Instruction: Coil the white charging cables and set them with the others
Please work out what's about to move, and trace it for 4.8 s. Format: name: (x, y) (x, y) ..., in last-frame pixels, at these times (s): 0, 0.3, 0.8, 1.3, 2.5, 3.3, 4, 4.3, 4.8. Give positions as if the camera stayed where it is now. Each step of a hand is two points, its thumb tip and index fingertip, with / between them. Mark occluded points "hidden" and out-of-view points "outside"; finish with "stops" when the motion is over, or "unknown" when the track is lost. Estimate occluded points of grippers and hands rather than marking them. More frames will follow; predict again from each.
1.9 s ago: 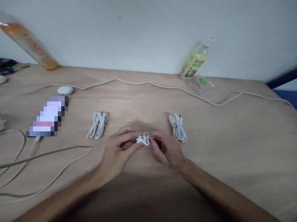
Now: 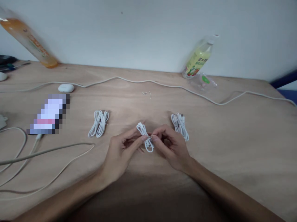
coiled white charging cable: (145, 137) (145, 137) (145, 137) (146, 137) (141, 134) (142, 133) (154, 131) (157, 130) (152, 133)
left hand: (148, 136)/(149, 127) (152, 142)/(152, 139) (150, 141)/(149, 125) (151, 142)/(142, 116) (148, 138)/(146, 122) (144, 125)/(139, 125) (152, 134)/(154, 133) (158, 143)/(159, 140) (157, 143)/(158, 141)
right hand: (150, 137)/(152, 141) (150, 138)/(151, 143) (149, 137)/(150, 140) (148, 134)/(151, 136) (148, 138)/(143, 138) (147, 139)/(145, 131) (157, 126)/(150, 121) (152, 128)/(157, 134) (152, 130)/(151, 130)

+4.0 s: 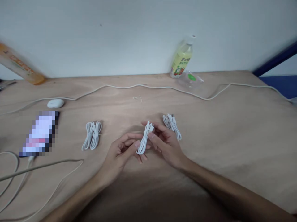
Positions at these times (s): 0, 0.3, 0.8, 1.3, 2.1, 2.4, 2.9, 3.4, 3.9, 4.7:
coiled white charging cable: (145, 138) (148, 136) (143, 139) (145, 139) (145, 138) (142, 136) (185, 122) (179, 127) stops
coiled white charging cable: (88, 136) (88, 136) (88, 136) (88, 136) (88, 136) (88, 136) (88, 136) (88, 136) (88, 136) (75, 134)
left hand: (143, 141)/(146, 139) (150, 149)/(152, 145) (149, 148)/(151, 145) (149, 152)/(153, 147) (150, 153)/(152, 148) (151, 154)/(154, 152) (149, 154)/(152, 144) (148, 152)/(152, 145) (99, 138)/(104, 134) (78, 133)/(78, 130)
right hand: (146, 133)/(140, 128) (142, 135)/(149, 139) (141, 137)/(143, 136) (141, 139)/(141, 144) (138, 140)/(146, 140) (139, 141)/(144, 141) (178, 121)/(183, 124) (177, 123)/(178, 127) (179, 124)/(177, 128) (188, 123)/(188, 126)

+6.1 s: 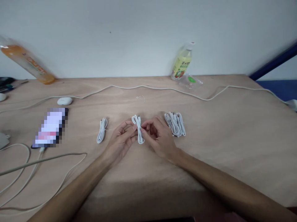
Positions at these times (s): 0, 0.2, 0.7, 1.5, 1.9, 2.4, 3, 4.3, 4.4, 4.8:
left hand: (140, 126)/(137, 125) (141, 126)/(136, 126) (142, 128)/(137, 118) (140, 128)/(137, 121) (139, 126)/(134, 121) (140, 127)/(134, 122) (138, 126)/(136, 119) (142, 129)/(139, 121) stops
right hand: (143, 129)/(142, 129) (143, 128)/(141, 129) (141, 129)/(141, 132) (143, 126)/(144, 130) (142, 127)/(139, 130) (142, 128)/(141, 131) (142, 130)/(139, 129) (142, 131)/(142, 134) stops

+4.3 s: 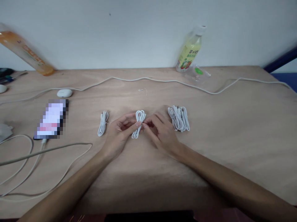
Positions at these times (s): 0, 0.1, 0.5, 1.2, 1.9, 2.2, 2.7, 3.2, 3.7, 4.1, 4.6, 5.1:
coiled white charging cable: (139, 123) (139, 124) (139, 123) (137, 121) (137, 120) (138, 118) (140, 120) (140, 122) (139, 123) (139, 128) (141, 124) (143, 129)
left hand: (143, 122)/(141, 115) (143, 122)/(141, 115) (144, 122)/(141, 115) (142, 120)/(137, 112) (142, 120)/(137, 113) (140, 120)/(137, 112) (143, 125)/(139, 108) (142, 126)/(144, 114) (142, 122)/(145, 116) (141, 123)/(145, 120) (139, 124)/(138, 124) (143, 128)/(145, 130)
right hand: (143, 124)/(143, 128) (144, 124)/(143, 128) (141, 123)/(143, 130) (137, 127)/(138, 131) (137, 124)/(141, 131) (139, 122)/(143, 133) (144, 122)/(144, 127) (144, 125)/(143, 128) (145, 124)/(144, 126) (146, 125)/(144, 128) (147, 123)/(146, 126) (148, 122)/(146, 124)

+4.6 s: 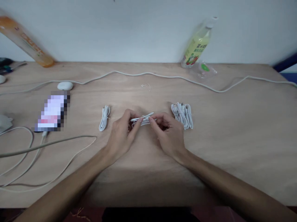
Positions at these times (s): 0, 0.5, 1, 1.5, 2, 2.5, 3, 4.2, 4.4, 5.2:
coiled white charging cable: (144, 120) (146, 125) (144, 129) stops
left hand: (142, 119)/(141, 119) (145, 124)/(147, 126) (143, 120)/(143, 115) (143, 120)/(144, 125) stops
right hand: (150, 119)/(149, 122) (151, 118)/(149, 120) (152, 118)/(149, 120) (147, 123)/(145, 124) (148, 122)/(146, 127) (145, 122)/(149, 131) (147, 124)/(145, 125) (146, 124)/(145, 125) (147, 124)/(145, 124) (149, 123)/(144, 127)

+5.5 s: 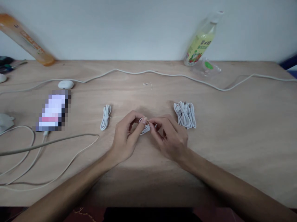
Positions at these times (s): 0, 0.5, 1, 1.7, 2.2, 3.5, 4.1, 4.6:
right hand: (151, 122)/(148, 125) (155, 117)/(152, 120) (153, 121)/(155, 116) (151, 121)/(148, 121) (152, 120)/(148, 123) (154, 120)/(144, 120) (157, 119)/(146, 118) (154, 118)/(151, 116)

